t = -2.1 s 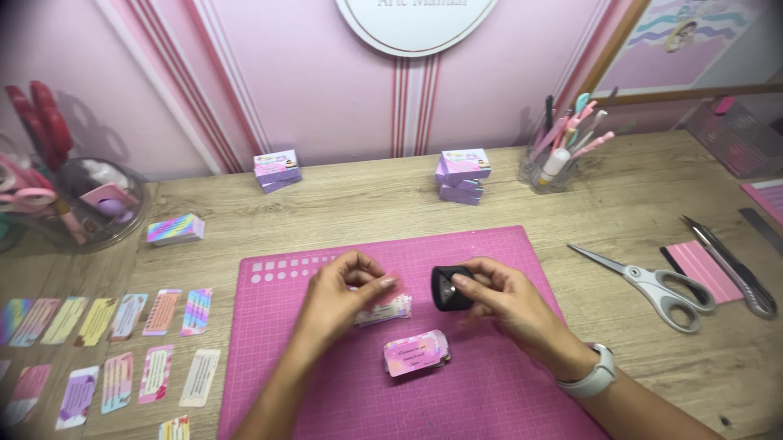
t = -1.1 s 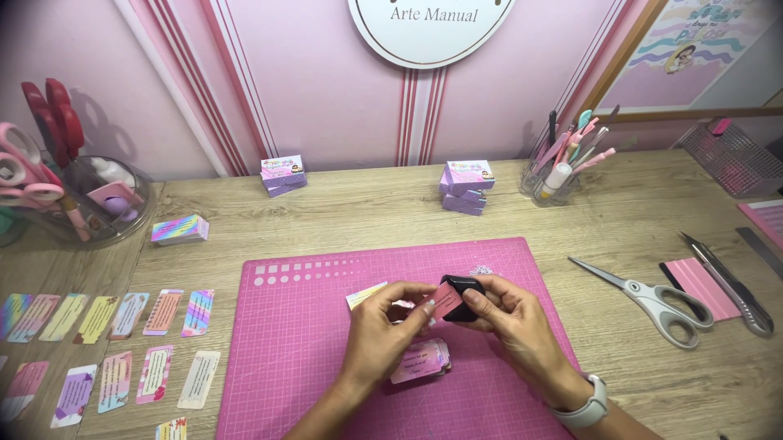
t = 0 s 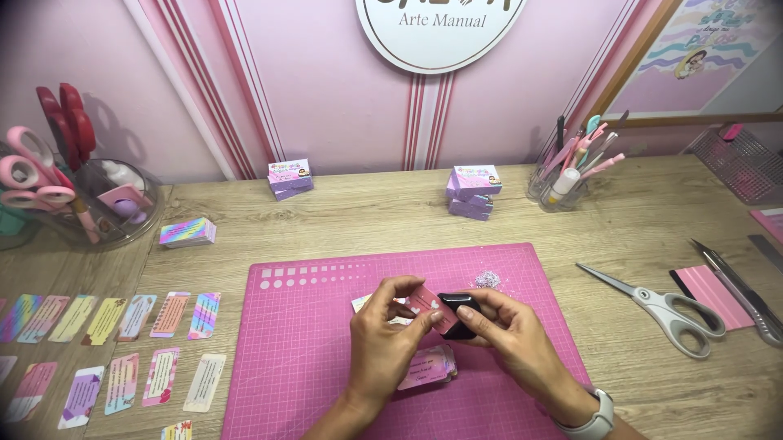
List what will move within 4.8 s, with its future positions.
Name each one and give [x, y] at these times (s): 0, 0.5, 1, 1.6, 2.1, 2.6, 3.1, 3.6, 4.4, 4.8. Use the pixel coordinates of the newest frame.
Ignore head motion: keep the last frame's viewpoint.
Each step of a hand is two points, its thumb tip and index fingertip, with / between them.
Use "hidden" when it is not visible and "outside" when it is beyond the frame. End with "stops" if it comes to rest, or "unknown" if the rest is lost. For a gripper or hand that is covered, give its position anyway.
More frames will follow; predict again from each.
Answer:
black corner rounder punch: [459, 315] [462, 317] [472, 307] [468, 308] [468, 313] [486, 291] [479, 298] [475, 302] [467, 306] [470, 313]
coral pink card with hearts: [431, 309] [435, 308] [445, 317] [447, 316] [442, 305] [436, 324] [428, 358] stops
yellow message card: [363, 303] [363, 303] [363, 303] [363, 303] [363, 303] [363, 303] [378, 301] [374, 296] [441, 309] [444, 307]
left hand: [442, 314]/[424, 282] [447, 318]/[429, 279] [441, 315]/[451, 272] [446, 317]/[444, 309] [442, 311]/[431, 283] [423, 312]/[450, 282] [388, 314]/[376, 298] [379, 302]/[370, 290] [447, 314]/[440, 307] [440, 312]/[431, 283]
right hand: [461, 314]/[452, 298] [464, 316]/[454, 303] [479, 302]/[469, 288] [473, 306]/[464, 291] [471, 308]/[459, 294] [496, 284]/[483, 277] [486, 292]/[477, 285] [481, 295]/[474, 290] [472, 304]/[461, 292] [471, 308]/[460, 296]

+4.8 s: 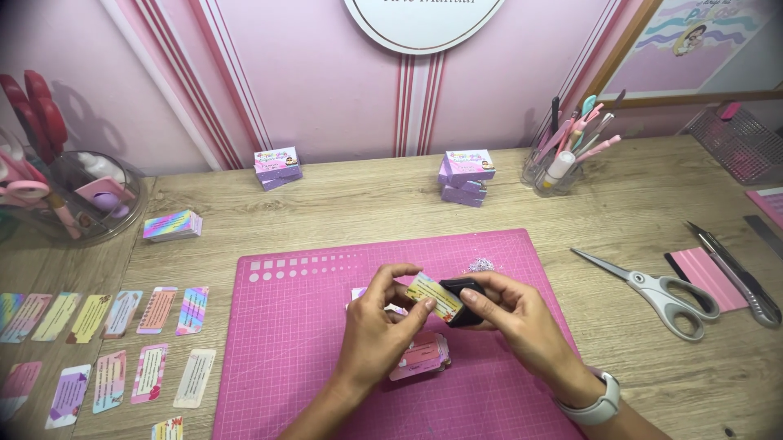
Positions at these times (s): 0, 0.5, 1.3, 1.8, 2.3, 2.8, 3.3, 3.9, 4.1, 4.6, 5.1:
black corner rounder punch: [462, 302] [469, 292] [469, 296] [461, 302] [465, 294] [479, 283] [470, 289] [455, 300] [454, 301] [466, 293] [460, 304]
yellow message card: [434, 297] [424, 299] [434, 303] [429, 300] [426, 297] [417, 350] stops
beige message card: [369, 308] [369, 308] [369, 308] [369, 308] [369, 308] [369, 308] [371, 297] [428, 307] [424, 307] [428, 297] [433, 297]
left hand: [432, 301]/[422, 272] [418, 293]/[428, 259] [427, 301]/[441, 287] [435, 303]/[432, 266] [419, 295]/[422, 274] [385, 310]/[380, 280] [379, 305]/[367, 287] [438, 305]/[424, 296] [440, 305]/[425, 301] [423, 306]/[430, 278] [431, 302]/[419, 269]
right hand: [464, 297]/[453, 284] [476, 281]/[465, 277] [475, 288]/[464, 279] [465, 299]/[454, 285] [470, 289]/[462, 279] [485, 277]/[474, 271] [476, 283]/[465, 274] [460, 297]/[450, 284] [459, 298]/[450, 284] [471, 288]/[460, 277] [462, 298]/[450, 284]

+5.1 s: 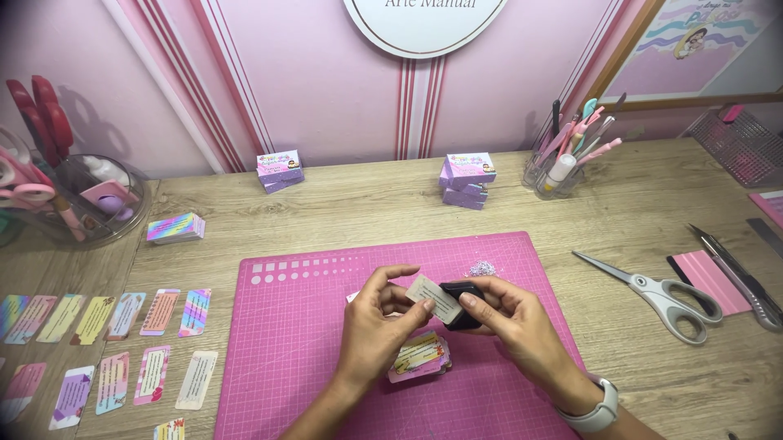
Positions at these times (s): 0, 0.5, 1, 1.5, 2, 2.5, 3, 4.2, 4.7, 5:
black corner rounder punch: [461, 306] [465, 296] [465, 299] [465, 300] [465, 305] [461, 305] [478, 286] [459, 301] [468, 291] [462, 308]
beige message card: [433, 298] [419, 296] [442, 305] [441, 306] [430, 302] [432, 299] [420, 351] stops
white card with lavender border: [354, 297] [354, 297] [354, 297] [354, 297] [354, 297] [354, 297] hidden [435, 307] stops
left hand: [433, 304]/[421, 271] [419, 298]/[424, 277] [443, 315]/[440, 294] [444, 315]/[441, 293] [431, 308]/[420, 263] [438, 305]/[423, 272] [410, 319]/[409, 278] [438, 308]/[427, 295] [433, 311]/[437, 285] [431, 309]/[418, 262]
right hand: [463, 300]/[451, 286] [472, 289]/[462, 282] [470, 296]/[459, 282] [469, 297]/[459, 284] [469, 300]/[457, 287] [464, 301]/[452, 289] [486, 280]/[475, 269] [464, 299]/[454, 285] [476, 291]/[468, 275] [464, 304]/[452, 286]

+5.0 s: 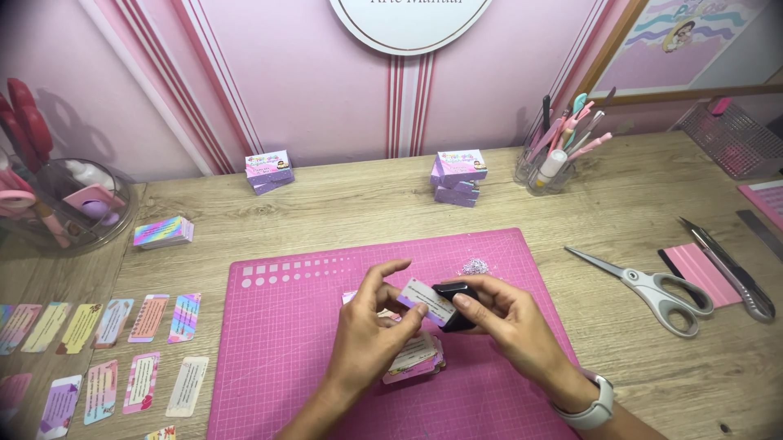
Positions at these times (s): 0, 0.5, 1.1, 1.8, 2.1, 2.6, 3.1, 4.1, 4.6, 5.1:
black corner rounder punch: [455, 307] [457, 300] [458, 299] [462, 301] [455, 305] [482, 277] [469, 289] [458, 298] [454, 305] [453, 308]
white card with lavender border: [426, 302] [425, 296] [433, 308] [428, 304] [423, 302] [418, 343] [414, 351] stops
pastel pink and blue card: hidden hidden hidden hidden hidden hidden [377, 311] [432, 306] [424, 305] [424, 304]
left hand: [424, 309]/[410, 262] [422, 302]/[418, 277] [431, 309]/[433, 295] [419, 307]/[427, 269] [426, 303]/[415, 271] [425, 330]/[431, 283] [380, 319]/[368, 302] [428, 308]/[431, 296] [430, 311]/[426, 273] [429, 310]/[415, 279]
right hand: [457, 303]/[445, 285] [463, 295]/[453, 282] [464, 296]/[454, 280] [468, 292]/[456, 281] [458, 301]/[446, 287] [491, 267]/[480, 265] [473, 282]/[463, 272] [464, 294]/[452, 283] [457, 300]/[443, 285] [453, 304]/[442, 289]

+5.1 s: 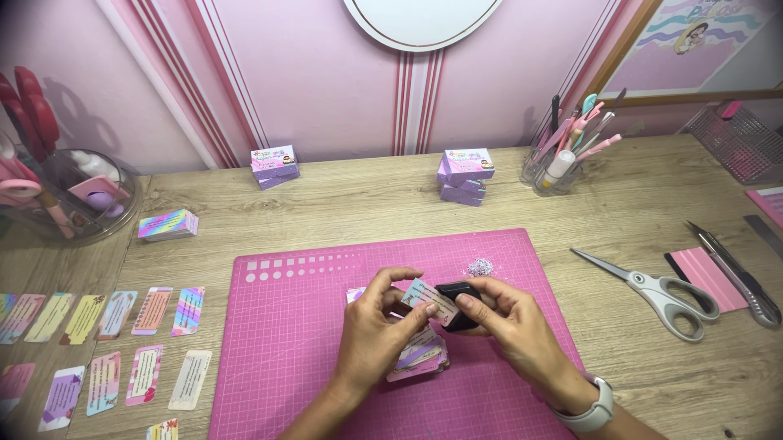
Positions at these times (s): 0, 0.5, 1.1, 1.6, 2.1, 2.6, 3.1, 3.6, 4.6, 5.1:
black corner rounder punch: [459, 307] [469, 299] [459, 305] [459, 307] [460, 306] [485, 279] [473, 288] [471, 292] [462, 305] [461, 305]
pastel pink and blue card: [429, 302] [437, 314] [439, 318] [428, 311] [431, 300] [420, 325] [420, 347] stops
purple and white card: [356, 296] [356, 296] [356, 296] [356, 296] [356, 296] [356, 296] [375, 294] [397, 288] [431, 305] [433, 299]
left hand: [436, 308]/[422, 277] [435, 308]/[435, 250] [443, 316]/[429, 299] [440, 310]/[418, 273] [434, 307]/[423, 258] [418, 309]/[431, 259] [378, 305]/[368, 286] [383, 288]/[380, 286] [433, 308]/[432, 272] [438, 307]/[417, 278]
right hand: [459, 303]/[447, 287] [474, 289]/[462, 281] [463, 302]/[453, 287] [462, 302]/[449, 288] [462, 300]/[449, 287] [494, 272]/[482, 264] [478, 281]/[469, 272] [477, 284]/[467, 277] [466, 298]/[453, 286] [465, 299]/[453, 287]

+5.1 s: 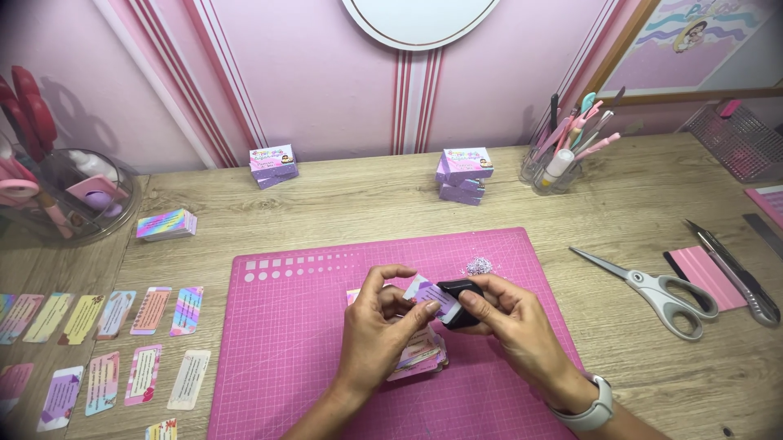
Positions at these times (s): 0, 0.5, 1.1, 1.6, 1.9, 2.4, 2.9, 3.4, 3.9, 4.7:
black corner rounder punch: [460, 304] [468, 298] [468, 297] [462, 303] [462, 301] [472, 289] [468, 294] [463, 295] [459, 301] [463, 302]
purple and white card: [432, 298] [442, 312] [438, 308] [432, 298] [432, 297] [413, 342] stops
rainbow striped card: [354, 296] [354, 296] [354, 296] [354, 296] [354, 296] [354, 296] [378, 298] [407, 300] [438, 311] [435, 297]
left hand: [437, 306]/[416, 277] [442, 317]/[435, 292] [442, 317]/[442, 296] [433, 303]/[420, 270] [433, 303]/[422, 273] [397, 302]/[397, 268] [383, 310]/[370, 288] [395, 289]/[387, 274] [438, 306]/[434, 296] [429, 300]/[415, 266]
right hand: [464, 298]/[453, 286] [473, 291]/[460, 281] [472, 290]/[457, 279] [463, 297]/[451, 285] [463, 297]/[452, 284] [477, 281]/[467, 272] [473, 286]/[464, 276] [469, 289]/[460, 279] [461, 296]/[448, 283] [464, 296]/[454, 283]

